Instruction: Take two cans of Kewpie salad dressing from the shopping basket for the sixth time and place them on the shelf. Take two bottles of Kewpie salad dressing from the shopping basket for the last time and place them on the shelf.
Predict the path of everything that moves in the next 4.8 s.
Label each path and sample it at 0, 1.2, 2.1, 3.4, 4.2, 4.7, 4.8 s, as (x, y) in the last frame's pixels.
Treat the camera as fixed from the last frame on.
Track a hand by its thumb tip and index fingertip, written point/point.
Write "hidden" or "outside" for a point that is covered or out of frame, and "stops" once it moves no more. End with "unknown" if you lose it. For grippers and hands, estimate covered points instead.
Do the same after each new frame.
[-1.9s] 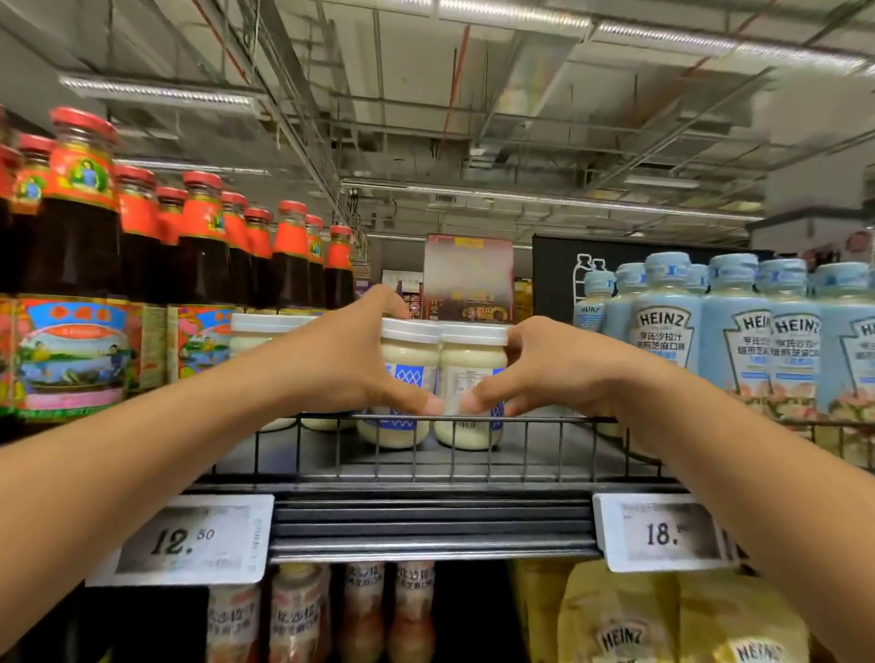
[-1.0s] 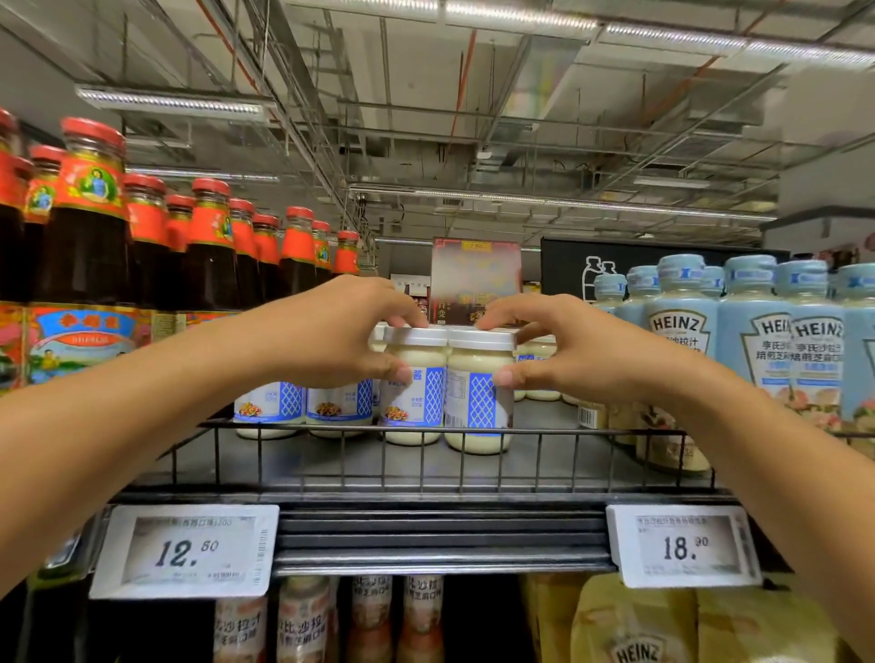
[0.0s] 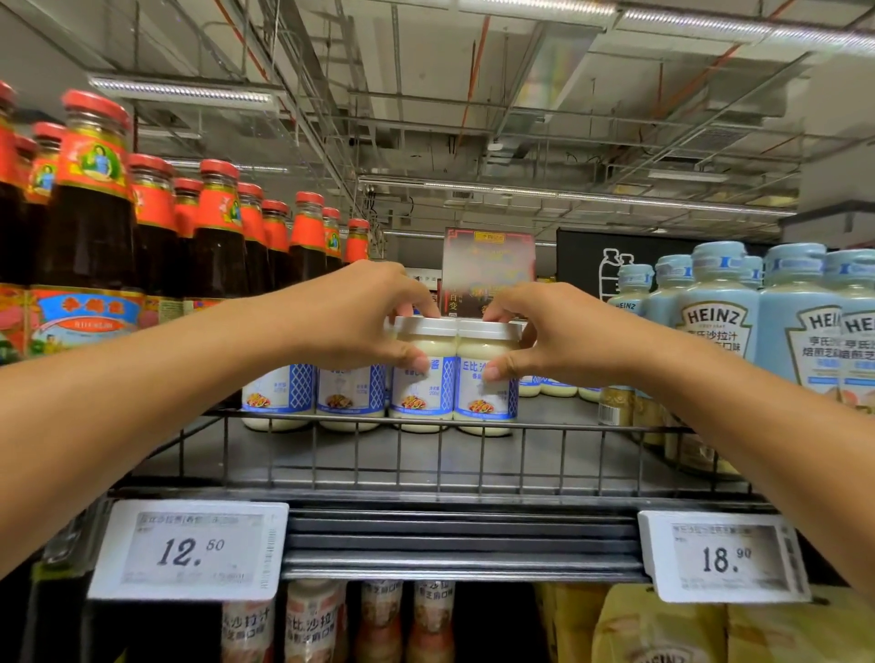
left hand: (434, 367)/(441, 318) (620, 354)/(618, 342) unknown
right hand: (479, 370)/(481, 319) (624, 364)/(618, 341) unknown

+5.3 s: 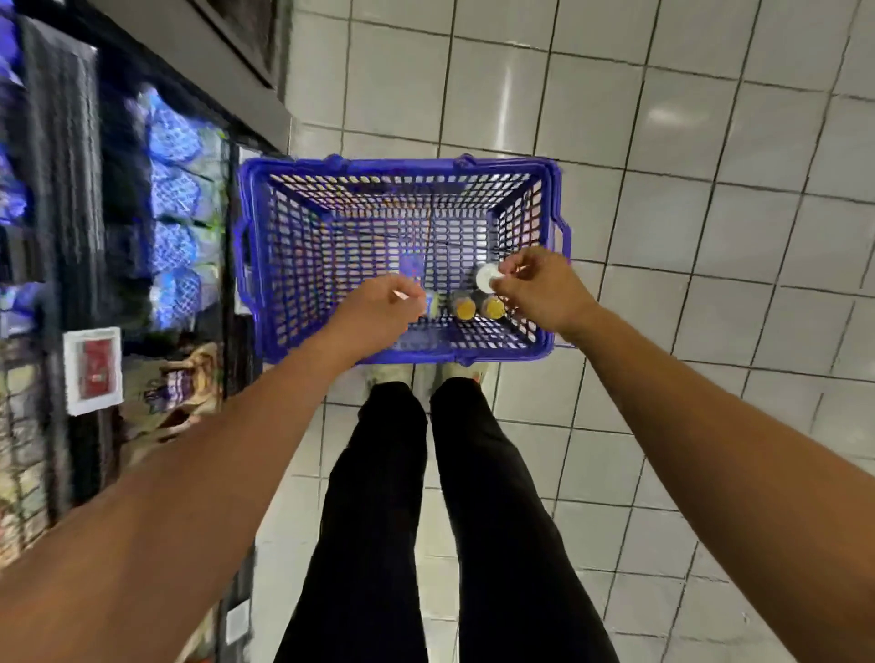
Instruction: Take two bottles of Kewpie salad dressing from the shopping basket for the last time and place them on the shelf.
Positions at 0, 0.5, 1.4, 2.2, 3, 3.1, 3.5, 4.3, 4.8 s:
white-lidded Kewpie dressing jar: (429, 305) (421, 301) (407, 277) (419, 222) hidden hidden hidden hidden hidden
white-lidded Kewpie dressing jar: (488, 279) (480, 283) (469, 263) (483, 238) hidden hidden hidden hidden hidden
left hand: (419, 300)/(423, 303) (411, 313)/(415, 288) (414, 270)/(402, 270) (421, 212)/(423, 214) unknown
right hand: (494, 286)/(501, 278) (505, 293)/(477, 262) (460, 250)/(482, 244) (482, 177)/(474, 198) unknown

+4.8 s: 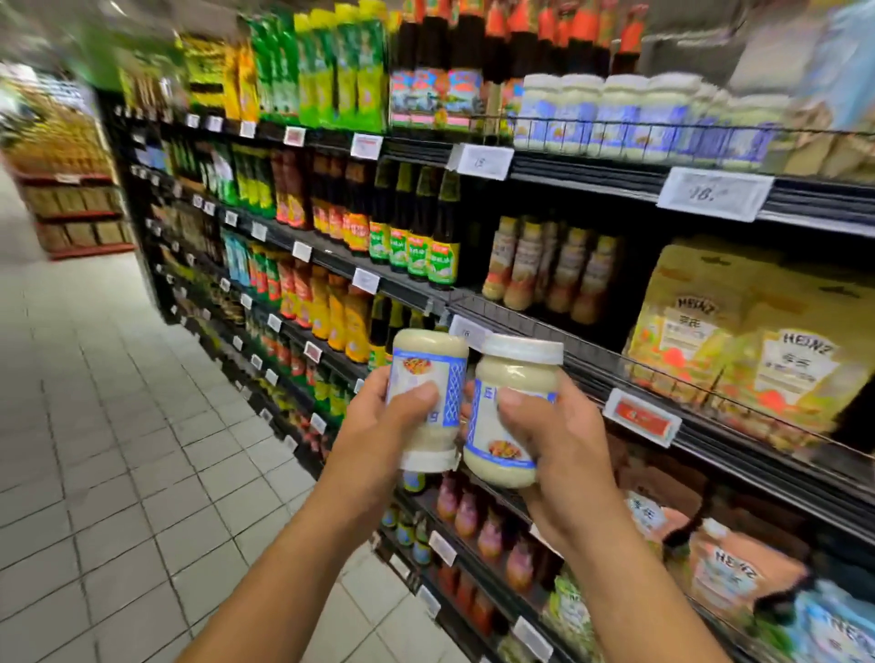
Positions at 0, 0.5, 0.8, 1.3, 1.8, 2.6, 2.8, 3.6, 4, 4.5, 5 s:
white-lidded Kewpie dressing jar: (427, 398) (454, 224) (481, 143) (512, 31) (516, 51) (505, 98) (500, 97) (500, 101) (490, 87) stops
white-lidded Kewpie dressing jar: (511, 410) (519, 217) (537, 127) (523, 16) (550, 45) (530, 95) (529, 96) (526, 97) (512, 102) stops
left hand: (435, 396)/(439, 374) (461, 214)/(461, 214) (488, 135)/(486, 132) (523, 27)/(534, 32) (533, 62)/(551, 37) (517, 113)/(551, 69) (511, 109)/(551, 65) (512, 119)/(546, 65) (513, 74)/(516, 45) (518, 89)/(523, 70) (618, 140)/(630, 118)
right hand: (495, 403)/(489, 373) (509, 211)/(504, 199) (526, 125)/(527, 109) (545, 20)/(557, 10) (576, 55)/(587, 49) (543, 106)/(562, 103) (543, 112)/(558, 106) (530, 115)/(569, 94) (550, 86)/(578, 65) (562, 95)/(568, 84) (638, 151)/(665, 145)

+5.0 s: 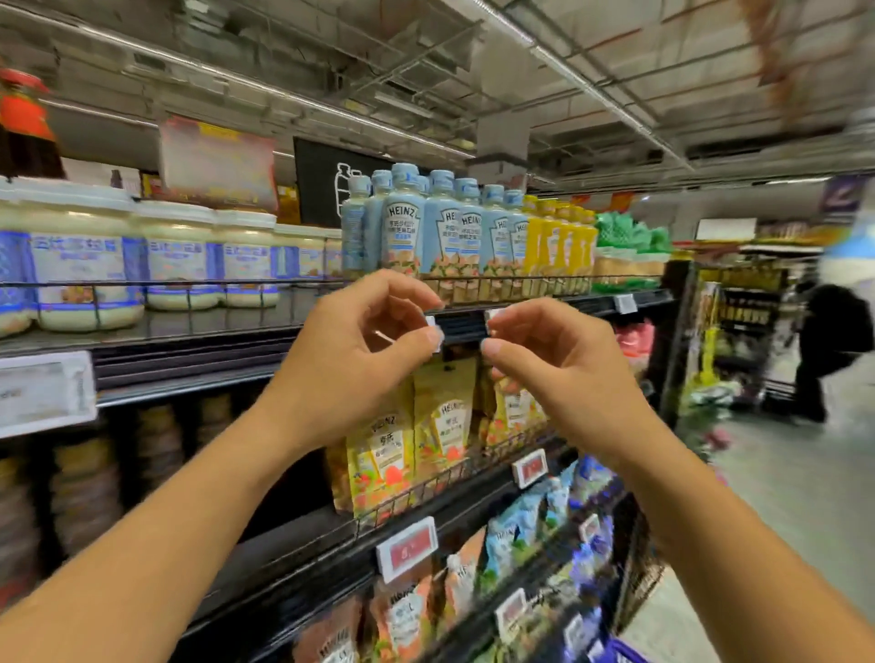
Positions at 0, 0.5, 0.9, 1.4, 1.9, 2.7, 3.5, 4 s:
left hand: (440, 331)/(443, 307) (741, 396)/(745, 379) (854, 436)/(862, 424) (825, 441)/(830, 431) (796, 438)/(801, 429) (781, 527)/(786, 521) outside outside
right hand: (481, 343)/(485, 329) (786, 409)/(794, 399) outside outside (845, 471)/(847, 465) (841, 559)/(838, 558) outside outside

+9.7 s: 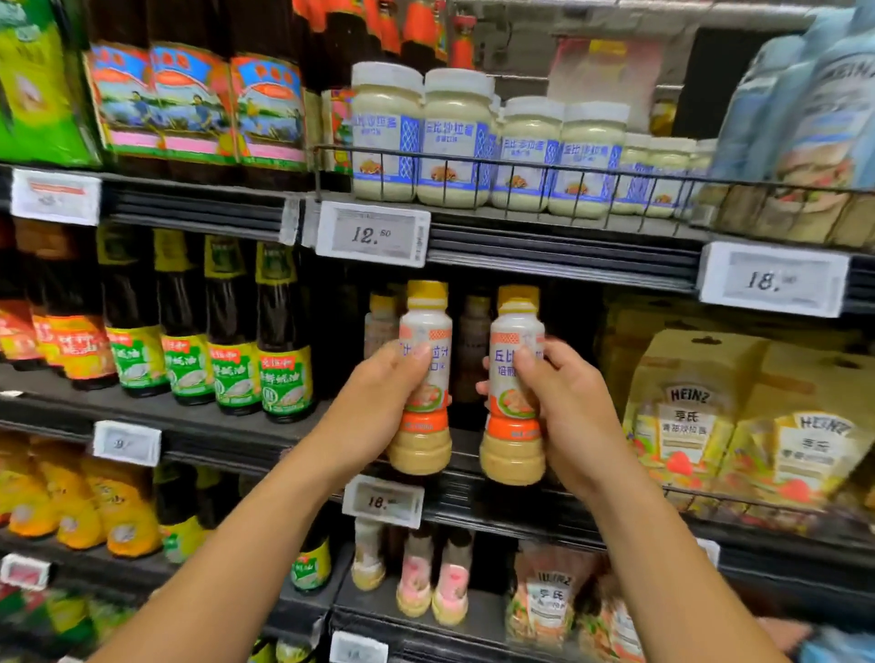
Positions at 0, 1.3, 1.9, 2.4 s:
yellow-capped Kewpie dressing bottle: (422, 379) (473, 387) (473, 369) (473, 363)
left hand: (426, 345)/(438, 364) (482, 422)/(448, 407) (464, 407)/(443, 399) (456, 398)/(441, 369)
right hand: (512, 349)/(498, 342) (514, 426)/(529, 391) (505, 423)/(528, 411) (514, 422)/(532, 411)

